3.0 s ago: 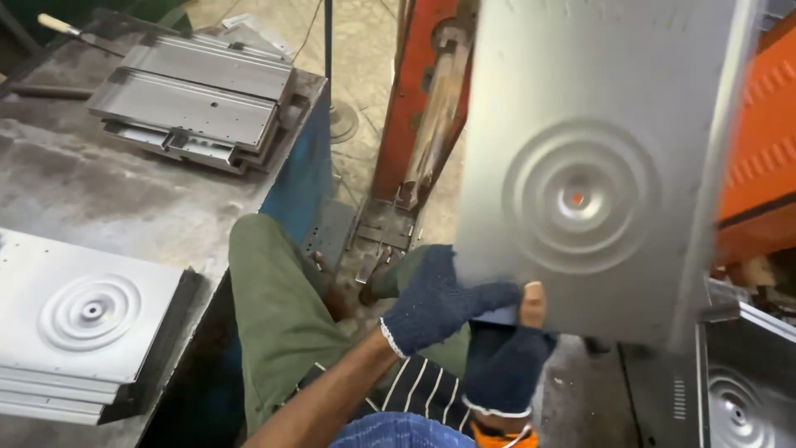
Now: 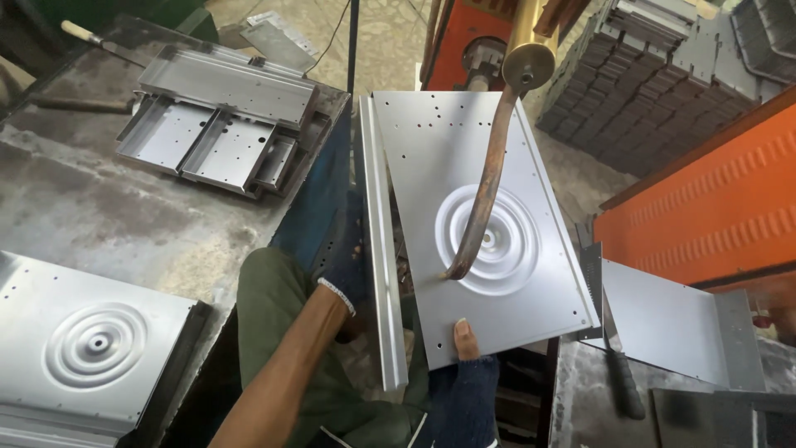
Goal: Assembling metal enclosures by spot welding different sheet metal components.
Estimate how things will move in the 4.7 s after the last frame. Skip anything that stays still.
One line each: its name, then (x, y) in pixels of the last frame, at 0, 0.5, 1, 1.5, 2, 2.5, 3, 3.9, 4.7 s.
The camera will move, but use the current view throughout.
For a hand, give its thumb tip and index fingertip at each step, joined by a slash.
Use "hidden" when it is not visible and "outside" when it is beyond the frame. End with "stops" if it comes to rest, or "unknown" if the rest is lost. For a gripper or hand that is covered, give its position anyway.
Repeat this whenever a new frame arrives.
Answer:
metal panel with embossed rings: (479, 221) (461, 200) (463, 192) (476, 206) (498, 168) (511, 158) (470, 197) (494, 224) (562, 211)
narrow flanged metal side plate: (383, 243) (373, 210) (385, 202) (398, 204) (417, 170) (424, 160) (397, 223) (477, 311) (553, 303)
left hand: (355, 212)/(378, 225) (346, 173)/(382, 182) (416, 253)/(368, 197) (419, 247)/(400, 184) (429, 197)/(414, 148) (446, 188)/(417, 132) (435, 275)/(401, 228) (350, 204)/(356, 186) (426, 222)/(417, 191)
right hand: (452, 436)/(450, 413) (446, 304)/(441, 295) (450, 305)/(446, 293) (518, 310)/(522, 289) (567, 260)/(554, 247) (555, 252)/(562, 234) (624, 226)/(577, 216) (606, 281)/(593, 272) (673, 262)/(657, 249)

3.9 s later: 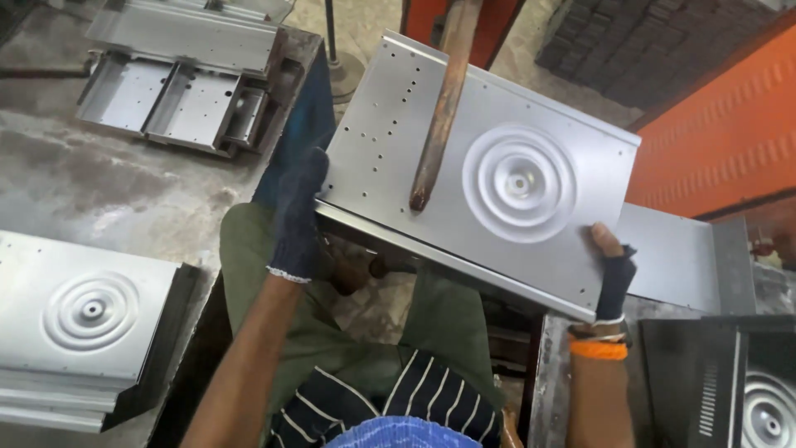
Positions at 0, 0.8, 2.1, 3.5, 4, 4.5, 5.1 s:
metal panel with embossed rings: (479, 174) (552, 156) (543, 148) (404, 127) (363, 103) (330, 124) (508, 172)
narrow flanged metal side plate: (450, 264) (526, 258) (519, 248) (389, 227) (340, 203) (306, 222) (475, 257)
left hand: (323, 159)/(331, 140) (402, 174)/(394, 142) (433, 241)/(387, 142) (300, 221)/(253, 139) (214, 150)/(195, 112) (160, 161)/(170, 126) (351, 198)/(374, 186)
right hand: (599, 230)/(587, 221) (673, 207)/(657, 193) (670, 195)/(655, 191) (532, 157)/(517, 131) (488, 146)/(478, 124) (458, 160)/(459, 140) (597, 226)/(582, 220)

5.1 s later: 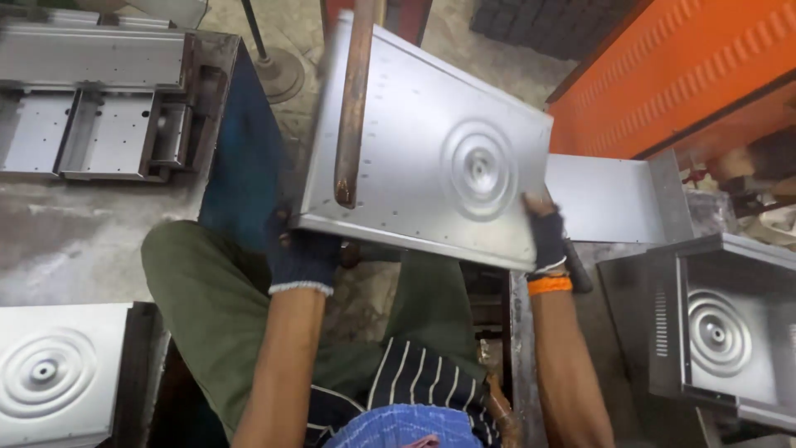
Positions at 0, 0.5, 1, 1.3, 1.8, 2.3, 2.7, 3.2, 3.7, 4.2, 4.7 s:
metal panel with embossed rings: (433, 156) (397, 176) (417, 193) (421, 193) (422, 196) (408, 169) (410, 170) (416, 188) (354, 215) (288, 244) (255, 187)
narrow flanged metal side plate: (417, 244) (321, 187) (329, 216) (332, 215) (331, 218) (317, 183) (323, 188) (323, 212) (363, 271) (172, 165) (141, 99)
left hand: (279, 207)/(302, 190) (327, 132)/(316, 133) (312, 127)/(327, 152) (315, 127)/(331, 150) (310, 132)/(327, 151) (300, 96)/(310, 125) (300, 102)/(313, 131) (295, 131)/(311, 158) (213, 246)/(225, 246) (322, 191)/(281, 226) (291, 125)/(260, 155)
right hand: (527, 193)/(513, 190) (408, 129)/(428, 118) (383, 151)/(415, 174) (386, 152)/(419, 173) (385, 157)/(416, 180) (372, 121)/(404, 145) (376, 129)/(403, 148) (382, 164)/(405, 167) (495, 205)/(479, 239) (428, 197)/(405, 170) (372, 132)/(357, 149)

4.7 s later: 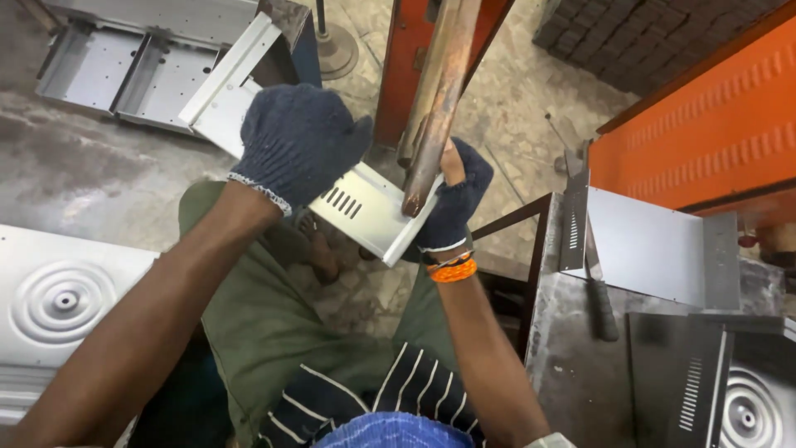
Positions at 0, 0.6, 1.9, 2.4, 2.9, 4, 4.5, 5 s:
metal panel with embossed rings: (321, 177) (328, 177) (354, 156) (348, 162) (336, 181) outside outside outside
narrow flanged metal side plate: (230, 72) (240, 69) (287, 47) (285, 50) (269, 74) outside outside outside
left hand: (369, 120)/(330, 145) (374, 118)/(341, 144) (403, 99)/(370, 118) (400, 110)/(362, 133) (389, 134)/(352, 160) outside (657, 402)/(659, 382) (485, 285)/(484, 272)
right hand: (448, 140)/(427, 154) (453, 143)/(431, 151) (478, 133)/(459, 164) (469, 150)/(456, 175) (467, 171)/(456, 182) outside outside (483, 287)/(486, 278)

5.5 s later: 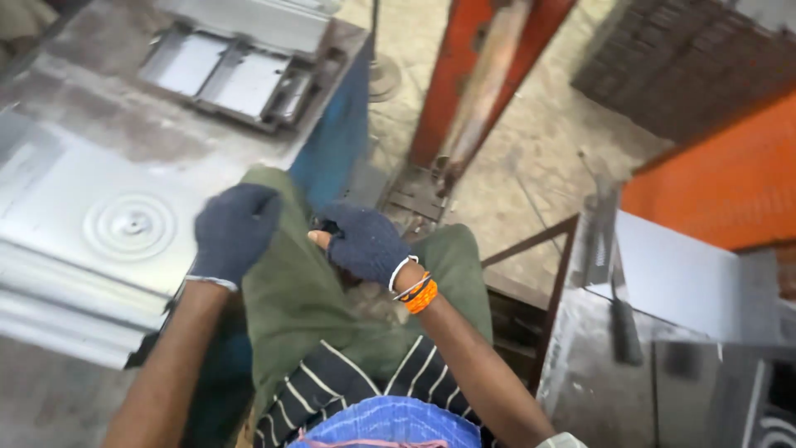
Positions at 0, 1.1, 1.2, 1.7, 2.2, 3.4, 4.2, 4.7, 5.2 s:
metal panel with embossed rings: (99, 221) (84, 196) (225, 74) (637, 231) (457, 147) (458, 139) (445, 139) (450, 141) (446, 134)
narrow flanged metal side plate: (246, 19) (246, 19) (246, 19) (246, 19) (246, 19) hidden (300, 235) (356, 181) (358, 161)
left hand: (278, 202)/(273, 200) outside/(5, 165) (64, 173)/(45, 145) (509, 326)/(514, 316) (375, 224)/(389, 227) unknown
right hand: (315, 236)/(322, 223) (236, 286)/(261, 227) (279, 259)/(334, 214) (479, 334)/(527, 303) (431, 249)/(439, 237) (434, 249)/(437, 242) (436, 238)/(443, 224) (441, 240)/(441, 230) (438, 238)/(432, 233)

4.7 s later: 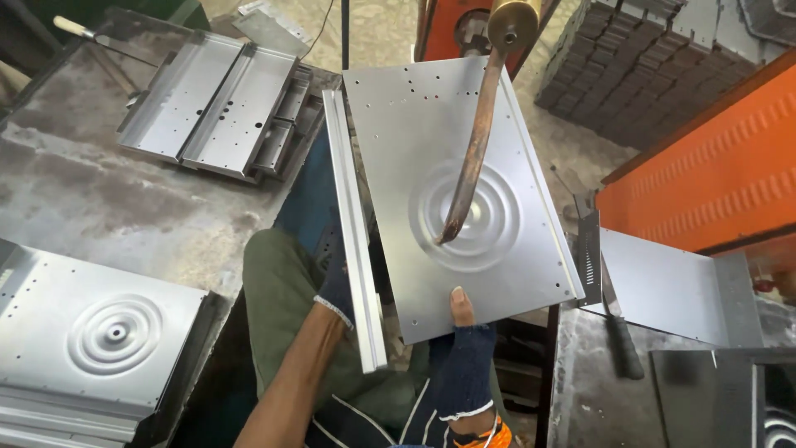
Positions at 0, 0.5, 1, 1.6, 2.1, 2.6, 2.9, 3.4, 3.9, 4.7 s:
metal panel with embossed rings: (458, 199) (453, 192) (452, 192) (453, 190) (458, 189) (489, 175) (521, 147) (514, 141) (467, 177) (414, 175)
narrow flanged metal side plate: (354, 230) (354, 210) (350, 204) (359, 193) (372, 193) (389, 176) (421, 146) (419, 140) (373, 207) (370, 253)
left hand: (321, 222)/(329, 238) (342, 226)/(344, 228) (347, 222)/(354, 222) (411, 269)/(398, 239) (402, 245)/(399, 212) (429, 218)/(430, 185) (442, 178)/(430, 135) (441, 174)/(427, 133) (435, 262)/(424, 224) (265, 198)/(241, 185)
right hand: (457, 292)/(454, 281) (453, 290)/(445, 284) (456, 288)/(450, 278) (449, 294)/(452, 288) (541, 299)/(520, 287) (586, 252)/(561, 237) (622, 229)/(586, 209) (614, 214)/(581, 196) (611, 181)/(574, 190) (526, 239)/(514, 211)

